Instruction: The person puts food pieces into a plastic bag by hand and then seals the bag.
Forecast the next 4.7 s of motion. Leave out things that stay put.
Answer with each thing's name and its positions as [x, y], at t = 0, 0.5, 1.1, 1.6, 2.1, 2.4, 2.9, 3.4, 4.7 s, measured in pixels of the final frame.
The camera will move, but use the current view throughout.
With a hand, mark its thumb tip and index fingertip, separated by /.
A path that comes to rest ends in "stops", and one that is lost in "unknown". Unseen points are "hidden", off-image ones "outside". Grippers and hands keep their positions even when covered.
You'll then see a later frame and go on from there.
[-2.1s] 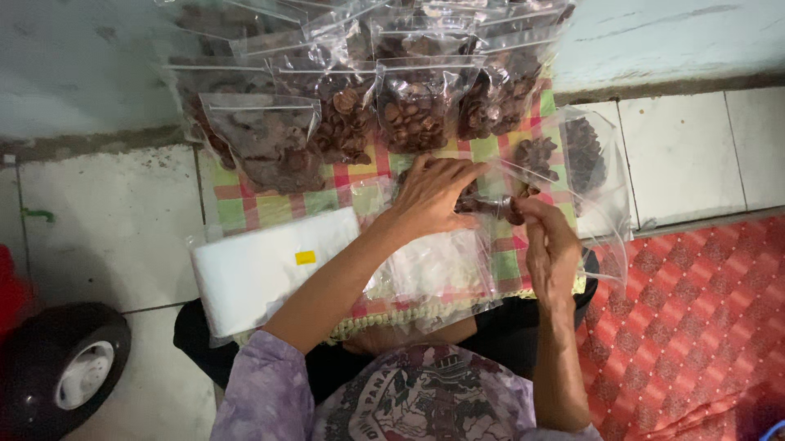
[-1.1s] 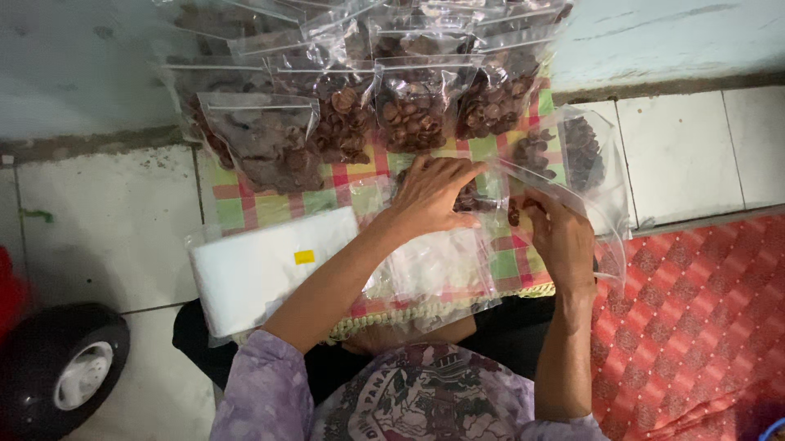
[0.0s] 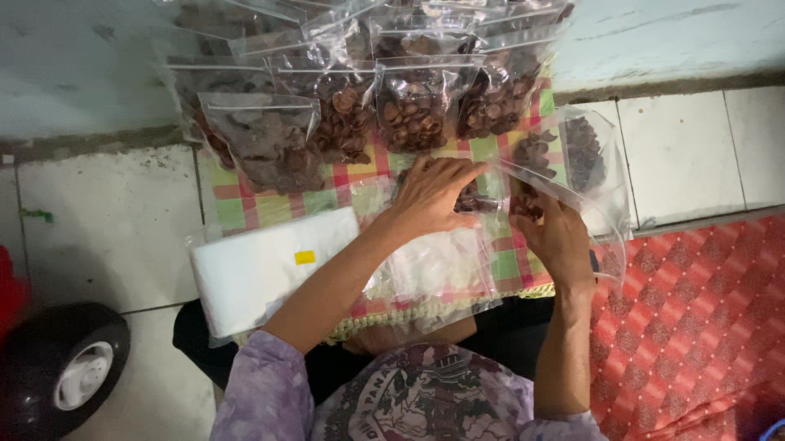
handful of brown chips: [526, 205] [530, 201] [533, 206] [525, 200] [535, 202] [524, 203] [503, 193] [487, 195] hidden
right hand: [509, 215]/[534, 186] [523, 205]/[527, 188] [532, 220]/[545, 198] [514, 203]/[519, 184] [519, 203]/[523, 191] [508, 196]/[514, 182] [513, 203]/[513, 172] [520, 223]/[520, 171] [532, 216]/[538, 162]

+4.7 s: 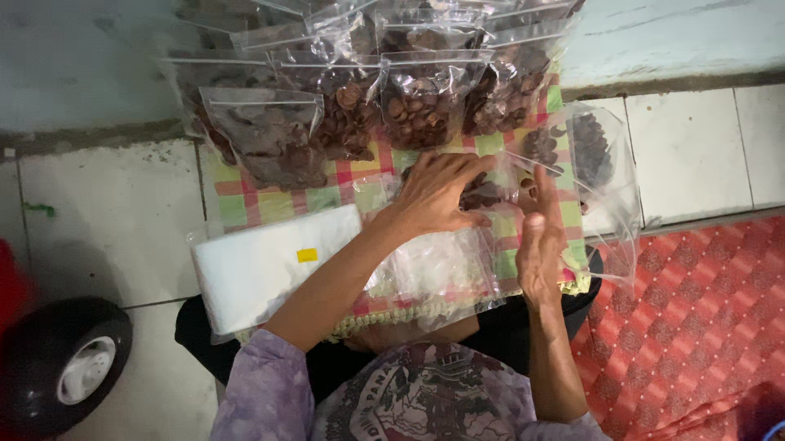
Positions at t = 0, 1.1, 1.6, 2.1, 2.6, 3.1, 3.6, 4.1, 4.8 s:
clear zip bag of brown chips: [460, 189] [451, 200] [495, 167] [484, 202] [461, 224] [485, 174] [486, 173] [481, 198] [454, 220]
left hand: [492, 225]/[496, 158] [467, 169]/[469, 172] [452, 130]/[457, 129] [468, 189]/[471, 172] [487, 246]/[495, 186] [468, 188]/[475, 150] [465, 203]/[469, 177] [467, 215]/[475, 192] [475, 185]/[477, 172]
right hand: [539, 218]/[545, 163] [518, 212]/[524, 160] [545, 207]/[575, 164] [544, 217]/[567, 168] [501, 216]/[519, 161] [477, 213]/[531, 174] [484, 206]/[507, 179] [513, 198]/[515, 188] [495, 194]/[502, 184]

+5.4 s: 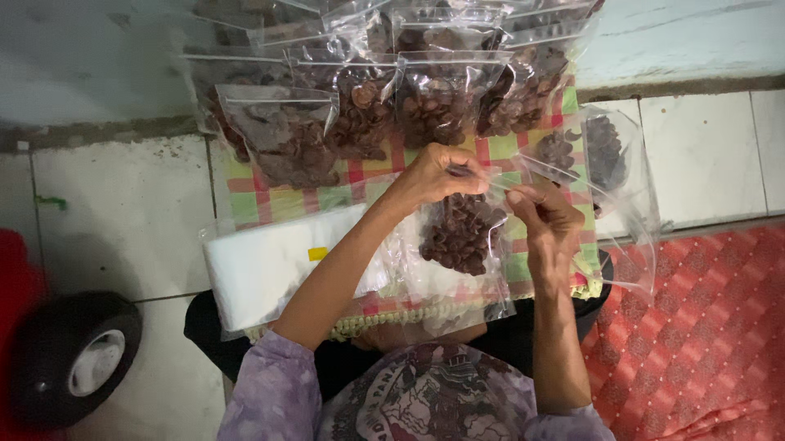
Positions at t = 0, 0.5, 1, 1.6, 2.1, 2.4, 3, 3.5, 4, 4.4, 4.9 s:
right hand: [509, 192]/[514, 186] [530, 192]/[532, 190] [507, 200]/[512, 190] [501, 202]/[503, 195] [493, 197]/[495, 195] [492, 192]/[491, 188] [500, 187]/[501, 180] [491, 188]/[492, 184] [490, 187]/[494, 190] [488, 186]/[493, 199] [528, 197]/[529, 187]

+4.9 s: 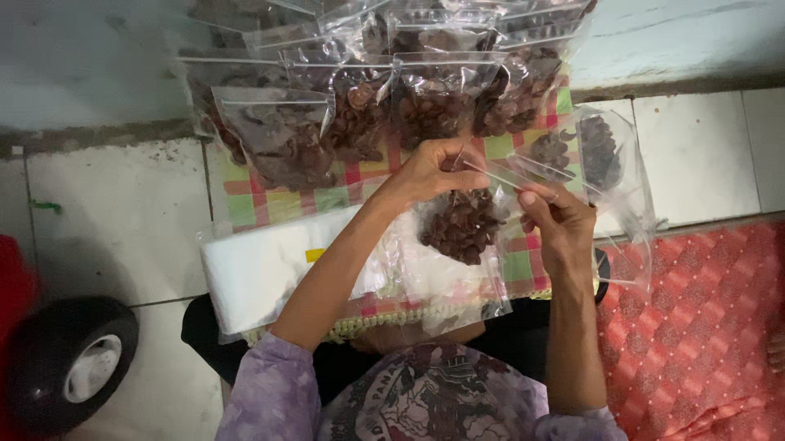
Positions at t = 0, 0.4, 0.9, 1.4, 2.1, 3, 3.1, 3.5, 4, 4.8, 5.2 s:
clear zip bag of brown chips: [466, 216] [461, 216] [463, 215] [462, 219] [470, 183] [377, 122] [377, 124] [377, 126] [374, 133] [368, 125] [368, 125]
empty clear zip bag: [449, 258] [449, 258] [449, 258] [449, 258] [449, 258] [449, 258] [449, 258] [449, 258] [449, 258] [453, 250] [461, 242]
left hand: [488, 180]/[489, 164] [484, 177]/[479, 174] [481, 165]/[483, 168] [490, 183]/[492, 178] [474, 142]/[476, 136] [477, 265]/[470, 263] [475, 265]/[470, 263] [478, 261]/[470, 261] [487, 265]/[475, 264] [472, 185]/[463, 181] [480, 197]/[488, 179]
right hand: [525, 196]/[526, 187] [519, 187]/[519, 185] [519, 186]/[519, 187] [495, 190]/[501, 179] [469, 219]/[481, 194] [392, 158]/[405, 143] [388, 163]/[401, 147] [402, 152]/[409, 141] [406, 150]/[406, 135] [459, 273]/[466, 250] [469, 279]/[480, 258]

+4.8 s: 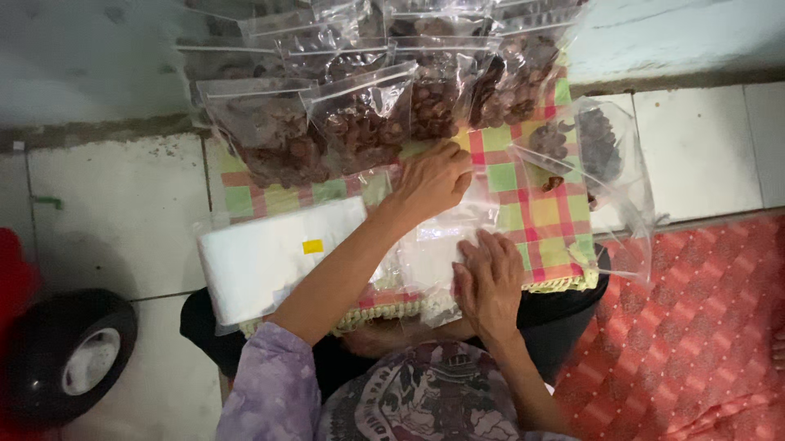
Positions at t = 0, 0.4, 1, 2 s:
left hand: [469, 177]/[459, 173] [477, 188]/[484, 170] [485, 182]/[481, 172] [496, 169]/[490, 195]
right hand: [456, 264]/[462, 241] [466, 270]/[477, 249] [477, 295]/[466, 283] [469, 249]/[507, 214]

